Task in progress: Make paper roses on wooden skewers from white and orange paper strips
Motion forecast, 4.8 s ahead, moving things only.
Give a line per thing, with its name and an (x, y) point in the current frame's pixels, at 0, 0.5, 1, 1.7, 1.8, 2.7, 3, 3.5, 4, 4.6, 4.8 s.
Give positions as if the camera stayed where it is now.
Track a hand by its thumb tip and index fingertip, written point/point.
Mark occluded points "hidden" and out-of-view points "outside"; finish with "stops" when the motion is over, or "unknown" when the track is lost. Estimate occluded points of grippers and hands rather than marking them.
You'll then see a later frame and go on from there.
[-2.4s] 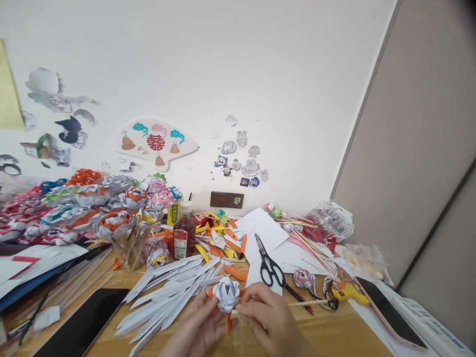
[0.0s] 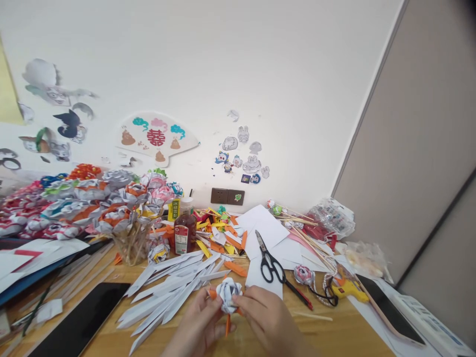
white and orange paper rose: (228, 294) (228, 294) (223, 288) (230, 295) (230, 295) (232, 297) (225, 293) (215, 302) (225, 291) (220, 288) (221, 290)
wooden skewer: (289, 312) (291, 309) (286, 320) (289, 329) (290, 322) (297, 312) (290, 311) (260, 321) (271, 325) (271, 328) (275, 328)
left hand: (228, 293)/(224, 294) (226, 294)/(223, 296) (222, 291)/(211, 292) (225, 296)/(219, 302) (226, 298)/(220, 304) (224, 299)/(220, 301) (221, 287)/(213, 297) (208, 300)/(209, 291) (220, 293)/(221, 277) (225, 296)/(224, 279) (224, 294)/(229, 285)
right hand: (241, 307)/(229, 306) (236, 308)/(234, 311) (243, 309)/(230, 299) (245, 302)/(232, 294) (243, 294)/(238, 302) (243, 309)/(235, 297) (245, 312)/(234, 299) (236, 297)/(231, 303) (246, 282)/(246, 296) stops

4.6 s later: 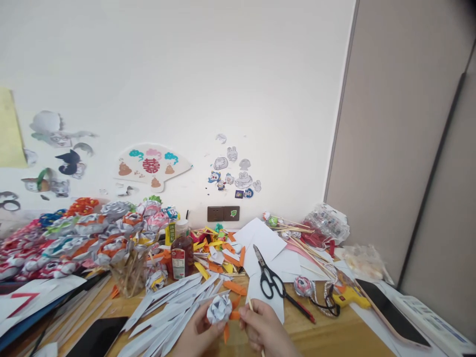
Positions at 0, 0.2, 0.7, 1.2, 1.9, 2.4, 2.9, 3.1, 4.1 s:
white and orange paper rose: (219, 310) (220, 312) (212, 305) (212, 305) (230, 328) (235, 336) (234, 337) (233, 338) outside
wooden skewer: (260, 340) (260, 339) (275, 331) (263, 314) (260, 308) stops
left hand: (224, 318)/(224, 300) (223, 316)/(228, 306) (211, 317)/(215, 292) (213, 314)/(210, 291) unknown
right hand: (240, 304)/(243, 321) (242, 303)/(244, 319) (267, 277)/(262, 281) (267, 284)/(268, 277) (241, 304)/(238, 307) (237, 317)/(236, 316) (233, 323)/(234, 327) (231, 321)/(234, 329) (235, 353)/(235, 344)

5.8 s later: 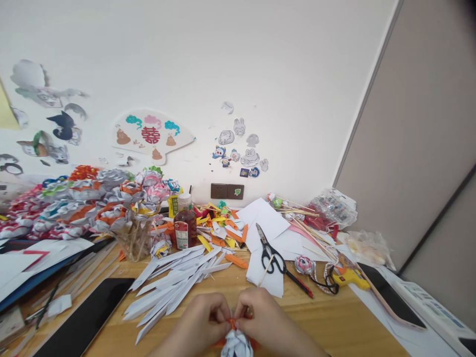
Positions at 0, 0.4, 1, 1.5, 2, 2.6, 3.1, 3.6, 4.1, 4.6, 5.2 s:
white and orange paper rose: (237, 342) (235, 342) (229, 338) (227, 337) (228, 337) (228, 338) (225, 335) stops
left hand: (226, 326)/(227, 328) (229, 325)/(229, 331) (235, 311)/(224, 314) (233, 304)/(223, 312) (233, 304)/(222, 314) (230, 307)/(222, 313) (227, 301)/(220, 307) stops
right hand: (242, 325)/(234, 329) (240, 326)/(232, 323) (232, 320)/(228, 321) (228, 313)/(226, 319) (232, 312)/(228, 317) (228, 311)/(229, 323) (230, 321)/(224, 332) (229, 318)/(221, 323) (229, 308)/(223, 316) (231, 310)/(225, 319) (234, 316)/(225, 326)

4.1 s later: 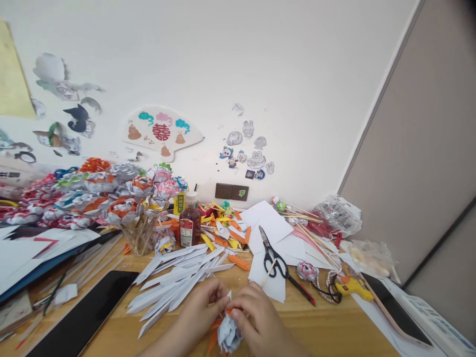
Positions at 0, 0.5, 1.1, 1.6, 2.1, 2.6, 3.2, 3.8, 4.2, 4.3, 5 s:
white and orange paper rose: (229, 332) (229, 332) (228, 333) (230, 317) (237, 310) (232, 322) (233, 326) (228, 340) stops
left hand: (232, 298)/(224, 302) (232, 300)/(224, 304) (230, 301)/(224, 306) (231, 286)/(221, 294) (232, 286)/(226, 295) (235, 298)/(232, 299) (236, 306)/(227, 312) (239, 314)/(227, 313) (232, 317)/(225, 317) (229, 318)/(225, 317) (224, 319)/(226, 323)
right hand: (232, 308)/(226, 316) (233, 310)/(227, 319) (236, 317)/(227, 327) (241, 301)/(236, 313) (242, 289)/(240, 288) (237, 302)/(240, 301) (233, 309)/(241, 310) (229, 318)/(235, 310) (232, 320)/(237, 315) (234, 320)/(237, 318) (233, 322)/(233, 319)

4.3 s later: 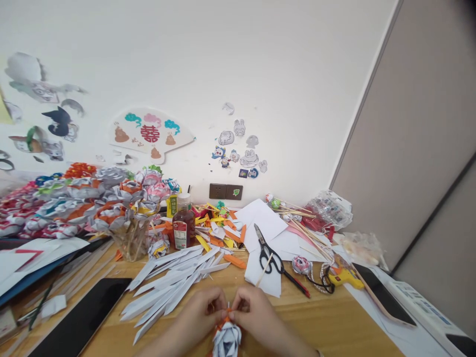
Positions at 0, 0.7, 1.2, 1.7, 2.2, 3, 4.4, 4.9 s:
left hand: (226, 316)/(222, 316) (221, 318)/(222, 322) (228, 309)/(225, 309) (233, 305)/(224, 309) (233, 305)/(223, 312) (236, 310)/(225, 313) (227, 331)/(220, 337) (231, 324)/(226, 324)
right hand: (231, 319)/(234, 316) (230, 321)/(230, 318) (228, 316)/(228, 319) (225, 313)/(226, 316) (227, 313)/(225, 321) (227, 321)/(226, 323) (234, 333)/(225, 328) (229, 325)/(219, 329)

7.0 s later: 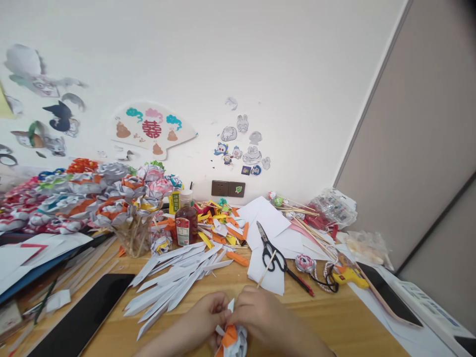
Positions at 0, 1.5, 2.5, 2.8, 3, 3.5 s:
white and orange paper rose: (234, 340) (235, 306) (238, 296) stops
left hand: (241, 314)/(232, 318) (233, 287)/(223, 295) (229, 290)/(222, 290) (227, 290)/(234, 276) (228, 290)/(233, 275) (226, 294)/(235, 266)
right hand: (228, 323)/(225, 330) (238, 304)/(231, 303) (247, 278)/(242, 284) (246, 275)/(242, 284) (246, 276)/(242, 287) (243, 276)/(243, 289)

